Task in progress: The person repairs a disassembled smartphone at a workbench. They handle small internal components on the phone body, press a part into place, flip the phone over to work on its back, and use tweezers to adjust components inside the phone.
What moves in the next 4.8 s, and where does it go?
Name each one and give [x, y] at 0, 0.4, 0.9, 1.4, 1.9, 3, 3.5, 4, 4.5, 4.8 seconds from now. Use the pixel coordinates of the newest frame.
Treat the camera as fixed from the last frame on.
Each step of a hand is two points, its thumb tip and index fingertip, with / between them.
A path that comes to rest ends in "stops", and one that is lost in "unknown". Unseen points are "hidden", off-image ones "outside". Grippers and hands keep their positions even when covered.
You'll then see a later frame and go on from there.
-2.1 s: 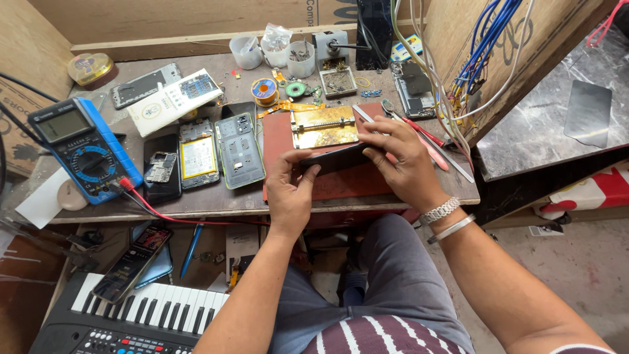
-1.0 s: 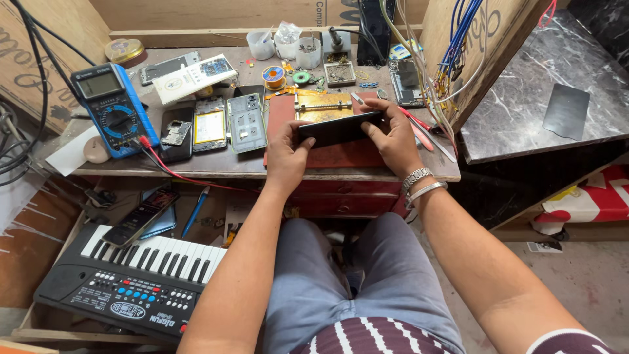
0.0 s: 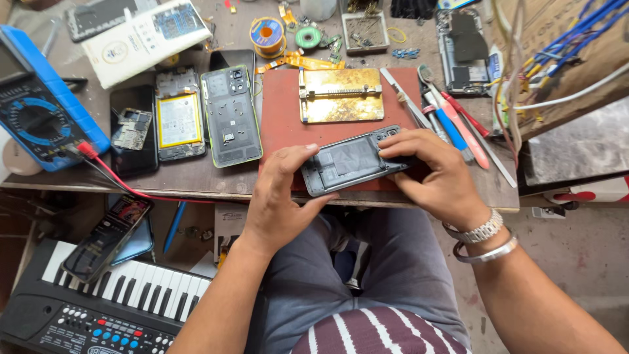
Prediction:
black smartphone without back cover: [354, 161] [351, 160] [345, 158] [345, 158] [345, 158] [344, 158] [346, 166] [359, 183] [362, 168] [354, 145]
silver metal tweezers: [403, 98] [403, 98] [403, 98] [403, 98] [403, 98] [434, 149] [447, 197] [416, 232] [440, 174] [414, 126]
left hand: [334, 195]/[314, 148] [341, 207]/[302, 148] [341, 201]/[292, 141] [331, 186]/[293, 133] [328, 186]/[295, 135] [329, 185]/[307, 143] [308, 198]/[322, 180] [352, 224]/[358, 215] [345, 214]/[328, 184] [322, 183]/[290, 140]
right hand: [398, 176]/[389, 156] [401, 184]/[385, 167] [423, 146]/[429, 139] [424, 144]/[426, 128] [426, 135]/[422, 119] [422, 173]/[416, 158] [410, 165]/[404, 158] [372, 208]/[397, 189] [400, 163]/[408, 148] [381, 119]/[382, 111]

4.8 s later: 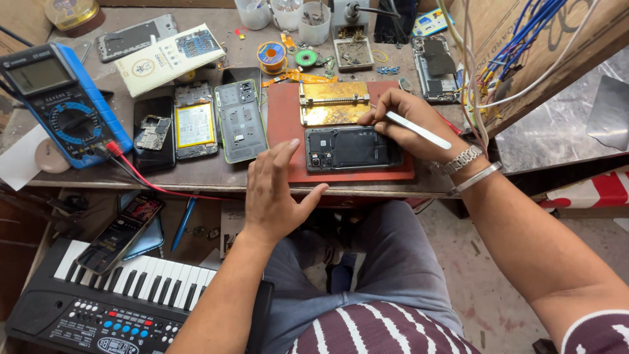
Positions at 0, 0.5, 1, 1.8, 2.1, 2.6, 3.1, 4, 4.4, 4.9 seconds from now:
black smartphone without back cover: [355, 149] [353, 154] [339, 155] stops
silver metal tweezers: [412, 127] [400, 148] [410, 188] [409, 125] [415, 126] [405, 126] [386, 118] [359, 111] [350, 112] [354, 125]
left hand: [324, 187]/[295, 142] [323, 182]/[297, 139] [322, 177]/[298, 126] [330, 178]/[299, 135] [330, 183]/[298, 140] [330, 184]/[300, 141] [330, 181]/[302, 138] [332, 182]/[303, 140] [333, 180]/[298, 135] [332, 181]/[295, 134]
right hand: [378, 127]/[379, 118] [371, 134]/[370, 132] [385, 168]/[374, 161] [371, 131]/[374, 126] [377, 135]/[383, 132] [371, 139]/[374, 134] [352, 136]/[358, 133] [329, 135]/[336, 132] [322, 137]/[326, 135] [326, 148]/[327, 143]

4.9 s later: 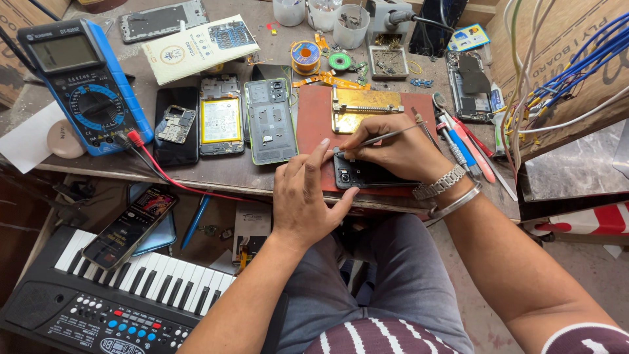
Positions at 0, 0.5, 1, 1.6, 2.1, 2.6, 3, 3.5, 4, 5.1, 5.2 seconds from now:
silver metal tweezers: [385, 137] [385, 148] [387, 148] [390, 152] [391, 177] [389, 190] [389, 198] [392, 203] [392, 208] [387, 219] [389, 220]
right hand: [350, 156]/[351, 151] [346, 155]/[349, 149] [350, 158]/[349, 153] [353, 162]/[353, 156] [349, 176]/[353, 171] [346, 185]/[353, 181] [349, 187]/[356, 184] [350, 192]/[355, 186] [351, 192]/[357, 190] [346, 196]/[352, 191] [347, 196]/[354, 193]

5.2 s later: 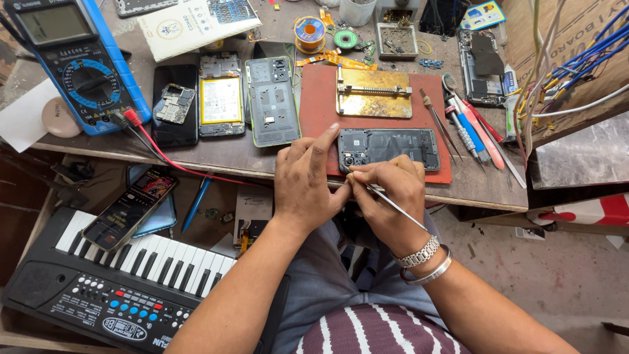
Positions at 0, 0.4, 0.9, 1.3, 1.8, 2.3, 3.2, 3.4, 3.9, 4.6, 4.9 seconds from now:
silver metal tweezers: [391, 204] [388, 205] [388, 201] [388, 196] [393, 174] [396, 167] [384, 169] [391, 167] stops
right hand: [350, 179]/[356, 177] [349, 182]/[357, 179] [348, 180]/[355, 176] [350, 178]/[355, 173] [352, 165]/[357, 160] [351, 165]/[357, 158] [351, 158]/[357, 156] stops

